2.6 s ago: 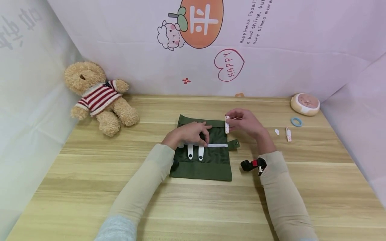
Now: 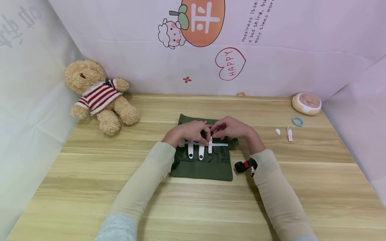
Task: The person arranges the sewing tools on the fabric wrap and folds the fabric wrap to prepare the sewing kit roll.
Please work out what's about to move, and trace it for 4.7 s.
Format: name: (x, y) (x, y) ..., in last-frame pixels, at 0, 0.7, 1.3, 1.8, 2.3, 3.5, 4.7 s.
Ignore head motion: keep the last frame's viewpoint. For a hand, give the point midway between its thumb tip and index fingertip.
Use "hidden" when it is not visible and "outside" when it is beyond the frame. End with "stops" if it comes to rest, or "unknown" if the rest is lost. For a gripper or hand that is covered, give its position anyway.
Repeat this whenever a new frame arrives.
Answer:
small white needle threader: (278, 131) (278, 131) (278, 131) (278, 131) (277, 131) (260, 124) (231, 126)
left hand: (212, 144) (219, 136) (221, 140) (219, 144) stops
right hand: (216, 133) (255, 126) (280, 125) (280, 130) (279, 132) (264, 122) (235, 125)

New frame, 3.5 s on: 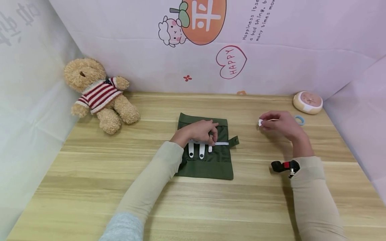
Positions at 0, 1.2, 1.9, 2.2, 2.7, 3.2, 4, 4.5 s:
small white needle threader: (261, 123) (231, 125) (219, 131) (218, 132) (218, 133) (218, 135) (217, 139) (217, 140)
right hand: (265, 121) (236, 123) (223, 129) (223, 130) (223, 131) (222, 132) (221, 135) (221, 135)

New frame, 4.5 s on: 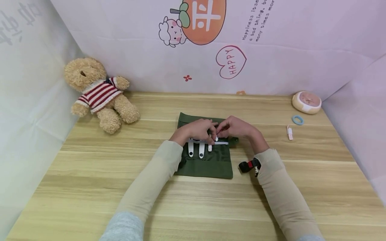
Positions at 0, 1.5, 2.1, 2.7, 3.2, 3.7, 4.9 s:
slim pink-white sewing tool: (289, 133) (289, 133) (290, 132) (289, 133) (280, 129) (267, 126) (239, 124)
left hand: (217, 143) (227, 138) (224, 143) stops
right hand: (221, 135) (293, 124) (292, 129) (291, 126) (283, 122) (270, 120) (244, 118)

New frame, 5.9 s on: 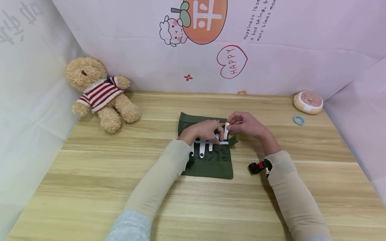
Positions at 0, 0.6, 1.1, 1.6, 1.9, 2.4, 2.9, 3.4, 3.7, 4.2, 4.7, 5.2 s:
slim pink-white sewing tool: (210, 143) (210, 143) (210, 143) (210, 143) (210, 143) (210, 143) (210, 143) (210, 143) (210, 143) (211, 139) (211, 133) (209, 131)
small white needle threader: (217, 137) (217, 137) (217, 137) (217, 137) (217, 137) (217, 137) (217, 137) (217, 137) (217, 137) (216, 133) (212, 125) (210, 125)
slim pink-white sewing tool: (226, 131) (224, 137) (224, 142) (225, 144) (224, 144) (224, 143) (224, 143) (224, 143) (224, 143) (224, 138) (221, 127) (218, 125)
left hand: (223, 143) (223, 143) (223, 143) (224, 143) (226, 140) (207, 121) (187, 113) (186, 114) (185, 115) (182, 116) (176, 123) (173, 129)
right hand: (232, 126) (229, 131) (228, 136) (228, 136) (229, 133) (242, 136) (242, 152) (237, 163) (236, 164) (238, 156) (241, 139) (242, 138)

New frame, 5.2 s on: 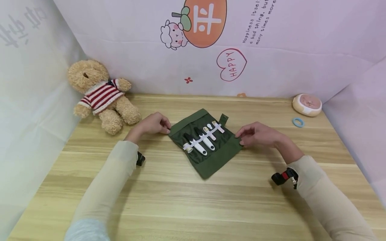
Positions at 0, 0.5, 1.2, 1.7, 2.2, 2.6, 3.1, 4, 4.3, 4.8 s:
green fabric wrap: (205, 141) (205, 139) (202, 136) (201, 134) (201, 134) (202, 134) (202, 134) (201, 134) (201, 138) (202, 139)
slim pink-white sewing tool: (209, 133) (208, 131) (205, 127) (202, 126) (202, 126) (202, 126) (202, 126) (201, 126) (202, 132) (202, 135)
small white needle threader: (210, 127) (206, 124) (201, 121) (197, 120) (196, 121) (196, 121) (196, 121) (196, 121) (196, 128) (196, 130)
slim pink-white sewing tool: (218, 127) (214, 123) (208, 118) (204, 116) (202, 116) (201, 116) (201, 116) (201, 117) (201, 123) (202, 125)
left hand: (174, 131) (171, 136) (169, 142) (170, 146) (173, 151) (177, 146) (187, 152) (185, 153) (185, 153) (186, 143)
right hand: (242, 140) (242, 133) (238, 123) (235, 118) (233, 116) (231, 117) (225, 146) (222, 156) (224, 156) (223, 146)

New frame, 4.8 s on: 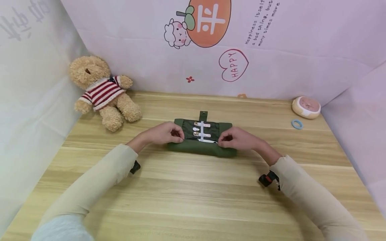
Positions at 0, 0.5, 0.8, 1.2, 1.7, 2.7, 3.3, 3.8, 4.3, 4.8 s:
slim pink-white sewing tool: (202, 124) (202, 124) (203, 124) (202, 124) (202, 124) (202, 132) (203, 132) hidden hidden hidden
left hand: (186, 142) (193, 138) (201, 144) (201, 144) (201, 144) (203, 143) (204, 142) (203, 135) stops
right hand: (223, 145) (222, 143) (222, 143) (212, 144) (207, 147) (208, 142) (208, 138) (211, 139) (210, 134) (211, 123)

